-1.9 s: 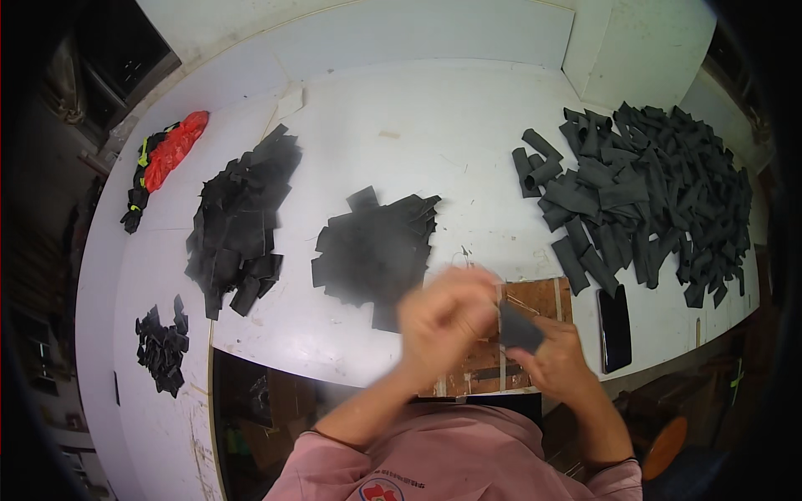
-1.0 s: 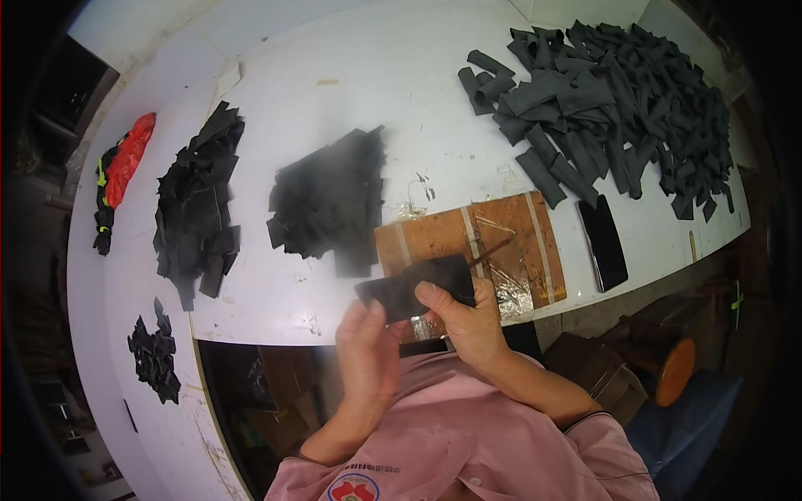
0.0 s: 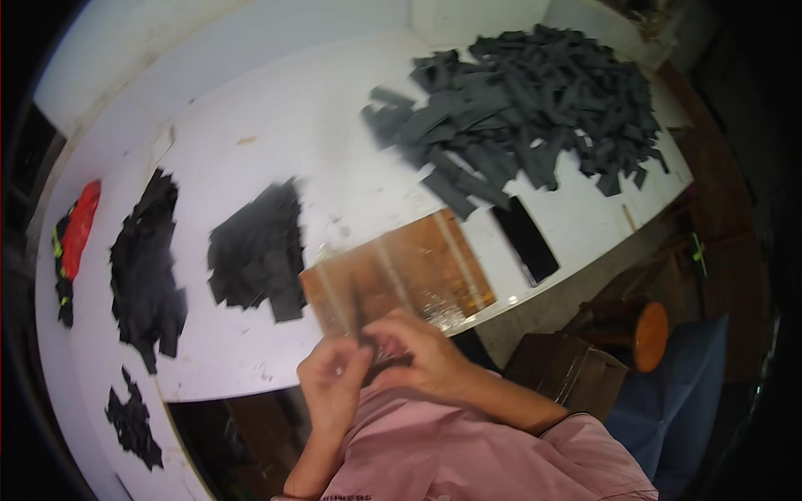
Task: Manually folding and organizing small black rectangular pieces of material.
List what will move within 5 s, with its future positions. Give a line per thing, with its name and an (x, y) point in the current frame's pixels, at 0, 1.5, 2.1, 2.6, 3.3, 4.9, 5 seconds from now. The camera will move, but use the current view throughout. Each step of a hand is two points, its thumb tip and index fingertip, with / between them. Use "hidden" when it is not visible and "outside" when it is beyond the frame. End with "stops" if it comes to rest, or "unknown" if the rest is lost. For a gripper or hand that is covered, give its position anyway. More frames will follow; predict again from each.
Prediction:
black fabric piece: (386, 359) (386, 325) (380, 275) (378, 270) (402, 276) hidden hidden
left hand: (364, 352)/(359, 357) (374, 319)/(368, 306) (348, 260)/(368, 241) (357, 270)/(355, 242) (409, 284)/(400, 266) (226, 232)/(222, 233) (225, 237)/(219, 235)
right hand: (370, 375)/(377, 341) (392, 309)/(398, 307) (388, 251)/(396, 269) (388, 259)/(390, 272) (396, 288)/(407, 286) (392, 316)/(392, 322) (375, 339)/(378, 340)

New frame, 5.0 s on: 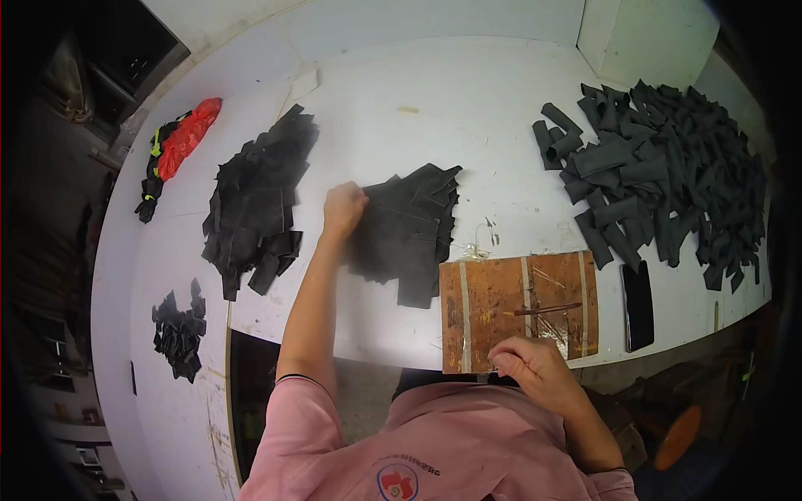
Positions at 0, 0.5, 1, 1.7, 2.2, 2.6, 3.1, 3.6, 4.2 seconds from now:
black fabric piece: (380, 200) (424, 281) (464, 317) (459, 393) (460, 398) (434, 350) (471, 307) (487, 354) (509, 355)
left hand: (363, 197)/(357, 194) (407, 263)/(404, 268) (418, 328)/(415, 329) (436, 368)/(444, 363) (424, 382)/(430, 380) (436, 364)/(437, 360) (457, 358)/(458, 333) (469, 381)/(481, 344) (489, 361)/(491, 346)
right hand: (501, 355)/(499, 355) (447, 308)/(441, 293) (458, 315)/(453, 311) (448, 397)/(467, 378) (448, 415)/(470, 389) (442, 373)/(449, 356) (481, 351)/(481, 347) (494, 354)/(495, 358) (515, 366)/(515, 370)

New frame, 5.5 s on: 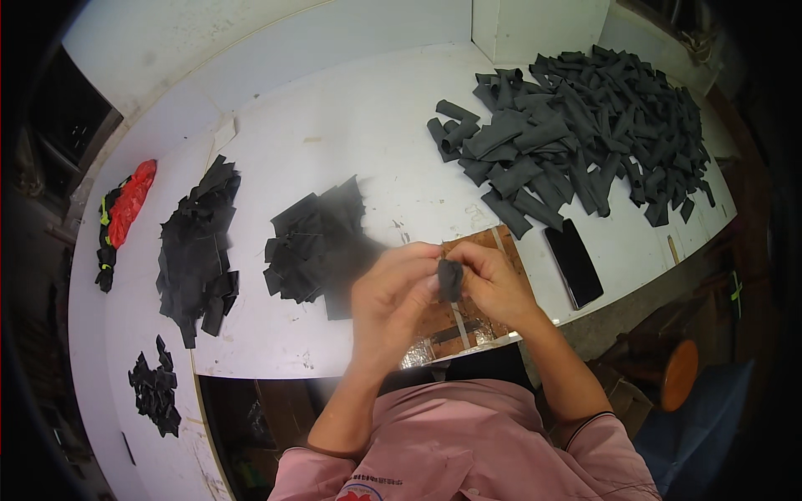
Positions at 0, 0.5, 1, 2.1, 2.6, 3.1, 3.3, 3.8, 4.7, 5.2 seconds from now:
black fabric piece: (449, 279) (425, 269) (444, 281) hidden hidden hidden hidden hidden hidden hidden
black fabric piece: hidden hidden hidden (335, 299) (401, 333) (413, 344) (413, 344) (398, 309) (429, 357) (446, 308)
left hand: (435, 280)/(438, 262) (445, 281)/(442, 262) (432, 272)/(439, 260) (315, 286)/(311, 285) (368, 336)/(379, 335) (391, 341)/(395, 342) (397, 347)/(397, 344) (401, 330)/(394, 322) (421, 354)/(422, 327) (414, 294)/(415, 280)
right hand: (444, 269)/(447, 274) (445, 294)/(461, 289) (449, 291)/(460, 288) (391, 330)/(390, 320) (415, 338)/(421, 334) (435, 356)/(433, 347) (432, 360)/(434, 350) (422, 333)/(423, 323) (440, 327)/(438, 331) (455, 277)/(462, 285)

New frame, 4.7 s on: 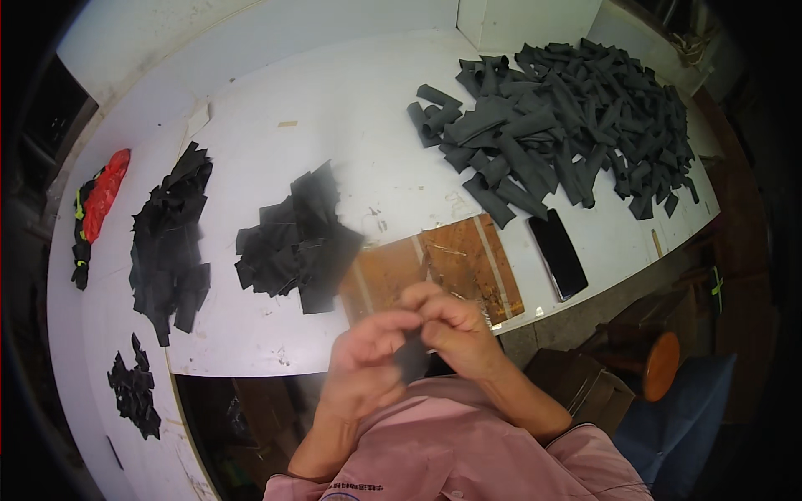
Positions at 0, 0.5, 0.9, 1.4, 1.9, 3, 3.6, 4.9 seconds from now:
black fabric piece: (412, 354) (432, 303) (411, 274) (422, 284) (403, 271) (431, 273) (406, 277) hidden
left hand: (403, 352)/(404, 322) (396, 289)/(397, 273) (388, 260)/(409, 235) (402, 278)/(406, 255) (388, 277)/(384, 272) (435, 279)/(438, 260) (399, 272)/(405, 256) (273, 205)/(275, 213)
right hand: (423, 322)/(420, 326) (442, 270)/(449, 279) (427, 245)/(430, 269) (419, 257)/(424, 277) (426, 288)/(441, 268) (429, 287)/(426, 274) (422, 294)/(442, 289) (405, 337)/(407, 346)

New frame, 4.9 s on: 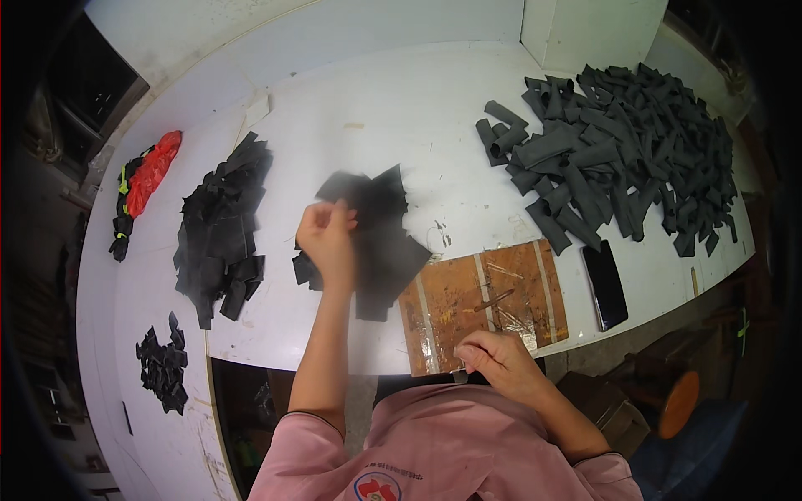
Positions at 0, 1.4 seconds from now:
black fabric piece: (343, 193) (391, 330)
left hand: (343, 206)/(344, 213) (374, 338)/(373, 326)
right hand: (463, 351)/(461, 358) (394, 359)/(406, 332)

